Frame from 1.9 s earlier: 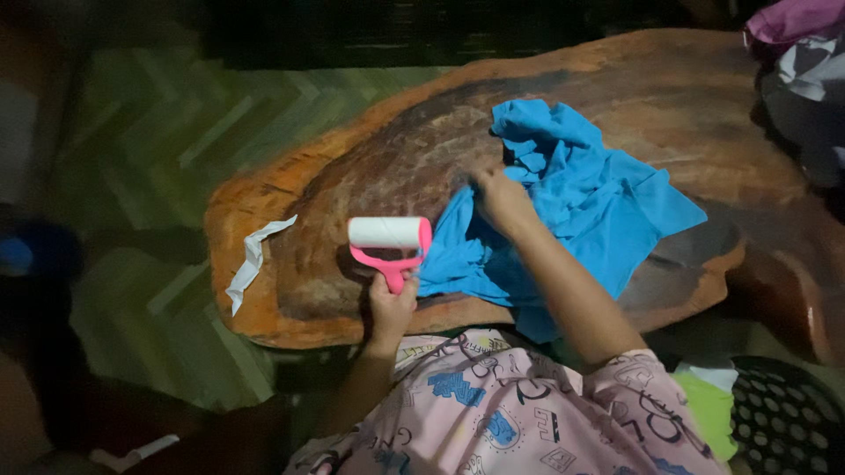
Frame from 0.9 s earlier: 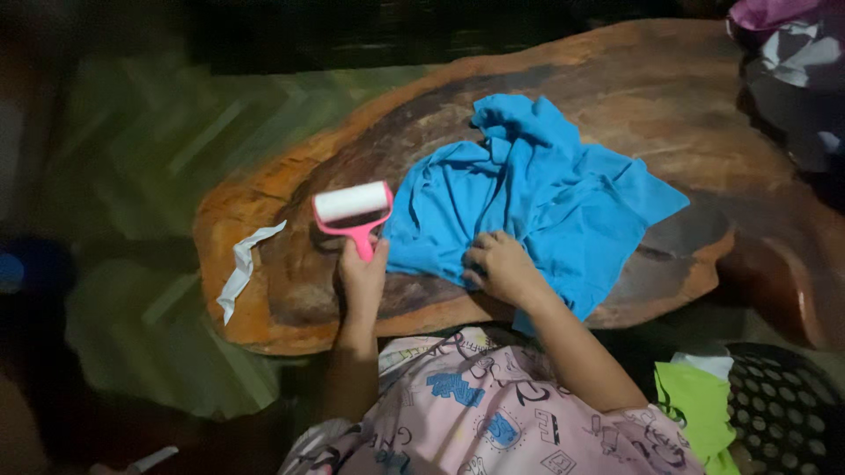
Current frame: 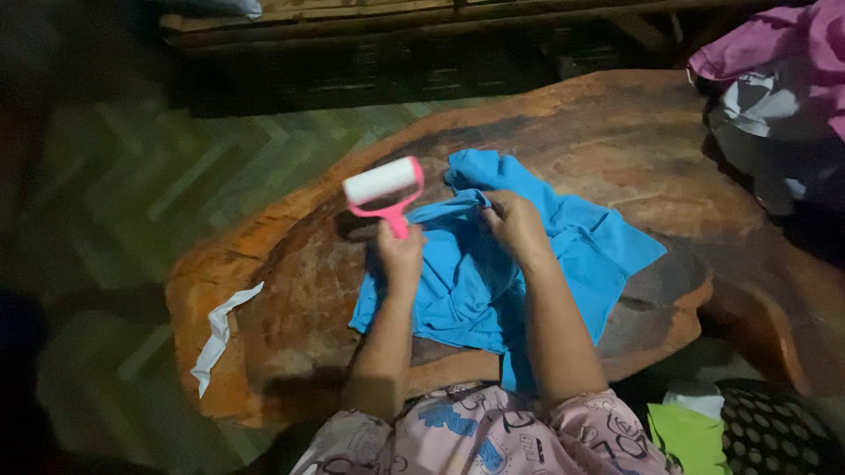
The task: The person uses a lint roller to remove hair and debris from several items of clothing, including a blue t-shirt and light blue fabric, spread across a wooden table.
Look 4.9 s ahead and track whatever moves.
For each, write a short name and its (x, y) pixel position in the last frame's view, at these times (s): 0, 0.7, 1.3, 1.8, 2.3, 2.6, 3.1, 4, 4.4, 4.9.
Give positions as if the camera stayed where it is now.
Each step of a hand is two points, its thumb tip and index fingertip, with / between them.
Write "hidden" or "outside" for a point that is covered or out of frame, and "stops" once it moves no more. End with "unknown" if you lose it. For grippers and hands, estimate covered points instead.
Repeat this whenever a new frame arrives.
pink lint roller: (385, 193) (364, 242) (348, 252) (340, 264) (349, 264) (337, 275) (354, 267) (399, 269) (351, 274) (374, 272)
blue t-shirt: (495, 264) (519, 243) (513, 240) (509, 241) (514, 241) (508, 241) stops
left hand: (416, 224)/(406, 222) (376, 276)/(373, 271) (365, 280)/(357, 278) (355, 289)/(347, 288) (376, 286)/(372, 282) (369, 293)/(363, 282) (382, 295)/(365, 277) (405, 304)/(392, 297) (373, 302)/(366, 304) (390, 313)/(385, 295)
right hand: (482, 212)/(479, 196) (452, 291)/(445, 250) (428, 247)/(419, 216) (513, 314)/(509, 305) (383, 267)/(388, 260) (366, 267)/(353, 263) (484, 277)/(482, 274) (438, 321)/(434, 291) (409, 305)/(407, 289) (397, 304)/(402, 301)

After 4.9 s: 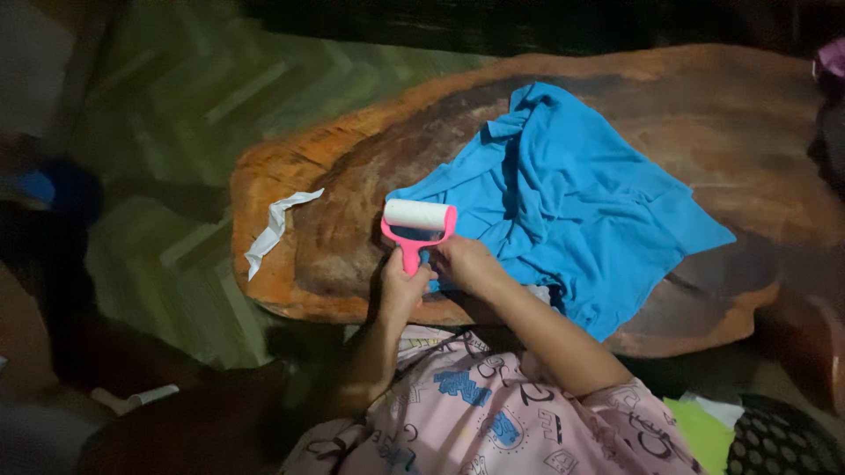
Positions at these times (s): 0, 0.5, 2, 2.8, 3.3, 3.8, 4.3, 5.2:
pink lint roller: (417, 226) (379, 253) (350, 281) (448, 247) (434, 251) (436, 257) (513, 265) (507, 257)
blue t-shirt: (561, 211) (556, 217) (555, 226) (548, 215) (539, 226) stops
left hand: (427, 268)/(424, 250) (405, 284)/(395, 277) (383, 307)/(374, 298) (421, 275)/(421, 262) (425, 275)/(415, 266) (425, 252)/(412, 262) (502, 253)/(487, 257) (498, 246)/(471, 259)
right hand: (434, 261)/(440, 259) (429, 293)/(432, 283) (450, 204)/(436, 168) (542, 288)/(535, 271) (530, 310)/(545, 267) (527, 339)/(558, 260) (526, 341)/(563, 263) (518, 335)/(571, 270)

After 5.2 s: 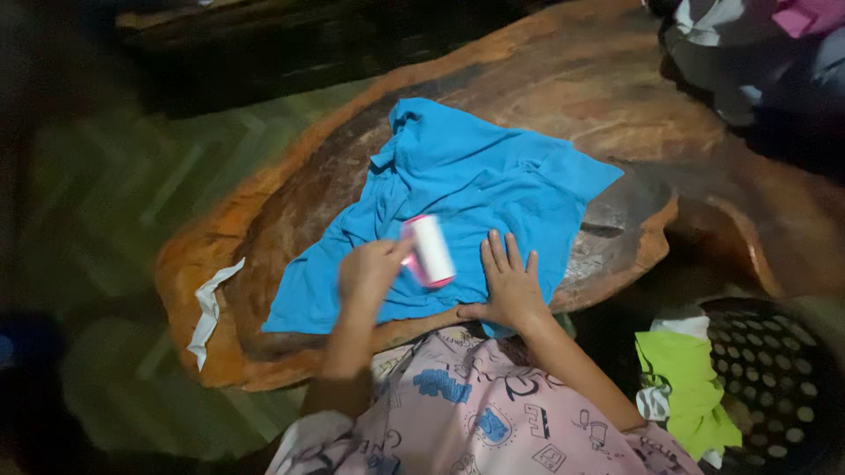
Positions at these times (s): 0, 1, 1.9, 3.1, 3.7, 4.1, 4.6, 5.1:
pink lint roller: (425, 251) (521, 218) (423, 246) (393, 272) (418, 180) (328, 204) (409, 206) (356, 205)
blue t-shirt: (446, 208) (442, 222) (454, 225) (432, 258) (424, 265) (419, 276) (419, 284) (425, 266)
left hand: (411, 244)/(395, 264) (503, 217)/(489, 225) (407, 242)/(395, 258) (372, 295)/(371, 283) (403, 201)/(402, 195) (336, 233)/(326, 230) (390, 234)/(386, 215) (361, 232)/(348, 225)
right hand: (463, 317)/(489, 240) (577, 198)/(584, 196) (573, 204)/(585, 205) (484, 260)/(502, 248) (493, 245)/(501, 229) (500, 248)/(509, 250) (475, 221)/(488, 221) (482, 192)/(511, 149)

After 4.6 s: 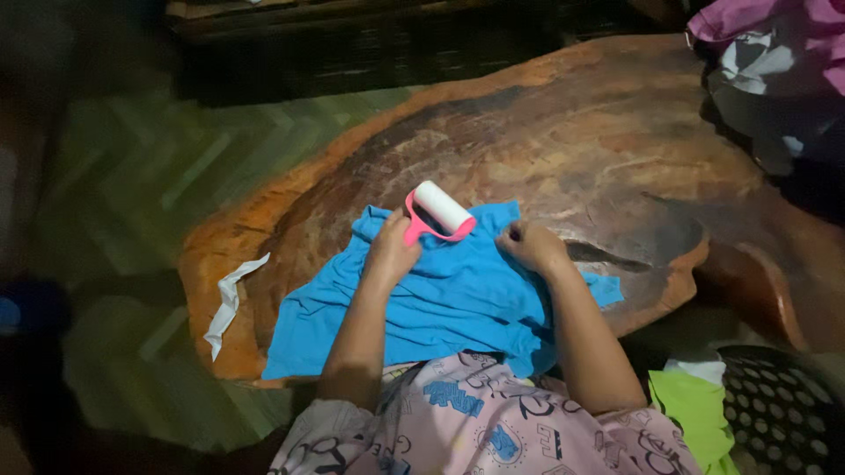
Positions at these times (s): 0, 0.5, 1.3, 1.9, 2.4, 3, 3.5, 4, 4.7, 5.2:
pink lint roller: (437, 215) (386, 207) (502, 208) (492, 207) (459, 215) (476, 218) (455, 215) (492, 199) (515, 187) (476, 222)
blue t-shirt: (436, 293) (445, 276) (452, 293) (453, 291) (453, 289) (456, 289) (451, 291) (460, 289) (458, 284) (459, 281)
left hand: (415, 240)/(413, 220) (387, 234)/(375, 225) (482, 208)/(472, 220) (476, 204)/(468, 209) (447, 208)/(434, 209) (460, 213)/(448, 215) (446, 206)/(429, 213) (478, 220)/(477, 188) (506, 208)/(499, 195) (466, 221)/(450, 226)
right hand: (499, 238)/(511, 240) (511, 210)/(545, 172) (526, 248)/(536, 217) (530, 276)/(543, 231) (529, 279)/(545, 232) (531, 276)/(553, 230) (530, 274)/(548, 260) (566, 215)/(560, 219) (560, 251)/(566, 243) (566, 248)/(573, 245)

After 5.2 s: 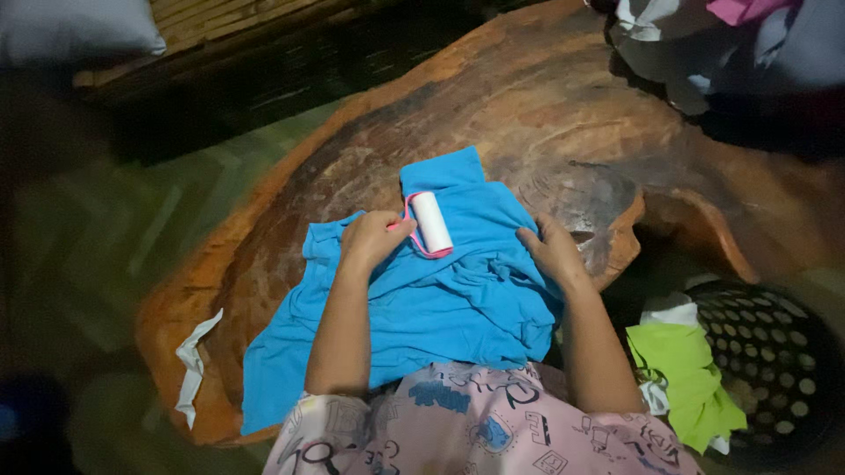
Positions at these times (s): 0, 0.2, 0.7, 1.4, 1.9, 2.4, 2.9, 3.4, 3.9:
pink lint roller: (425, 224) (473, 211) (419, 222) (355, 238) (327, 236) (294, 237) (316, 263) (319, 237) (302, 274)
blue t-shirt: (422, 285) (426, 285) (423, 284) (420, 275) (452, 257) (443, 260) (450, 260) (464, 246) (460, 250)
left hand: (414, 226)/(401, 233) (458, 217)/(446, 220) (411, 227)/(393, 236) (366, 260)/(340, 257) (341, 260)/(333, 250) (329, 248)/(312, 246) (330, 291)/(323, 286) (336, 259)/(327, 257) (326, 295)/(316, 287)
right hand: (518, 231)/(525, 227) (517, 232)/(522, 225) (517, 231)/(527, 222) (478, 292)/(487, 240) (518, 241)/(505, 213) (438, 212)/(429, 196) (470, 244)/(455, 231) (368, 230)/(379, 216) (419, 283)/(420, 272)

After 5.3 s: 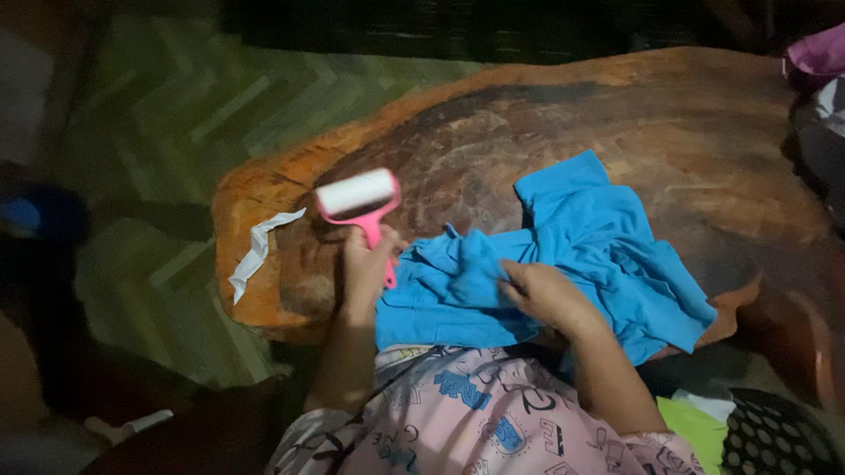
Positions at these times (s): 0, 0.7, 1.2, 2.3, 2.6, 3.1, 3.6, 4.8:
pink lint roller: (359, 205) (390, 233) (398, 218) (451, 228) (481, 225) (420, 189) (404, 174) (369, 210)
blue t-shirt: (554, 257) (565, 256) (544, 254) (543, 253) (541, 255) (560, 253) (563, 250) (523, 238)
left hand: (393, 232)/(387, 230) (414, 270)/(402, 267) (435, 258)/(431, 253) (451, 269)/(452, 250) (482, 268)/(481, 248) (431, 226)/(424, 206) (430, 214)/(424, 202) (377, 235)/(359, 230)
right hand: (500, 291)/(512, 284) (486, 220)/(489, 215) (525, 210)/(531, 203) (537, 256)/(530, 247) (534, 234)/(541, 226) (486, 236)/(506, 223) (478, 260)/(478, 228) (527, 271)/(546, 258)

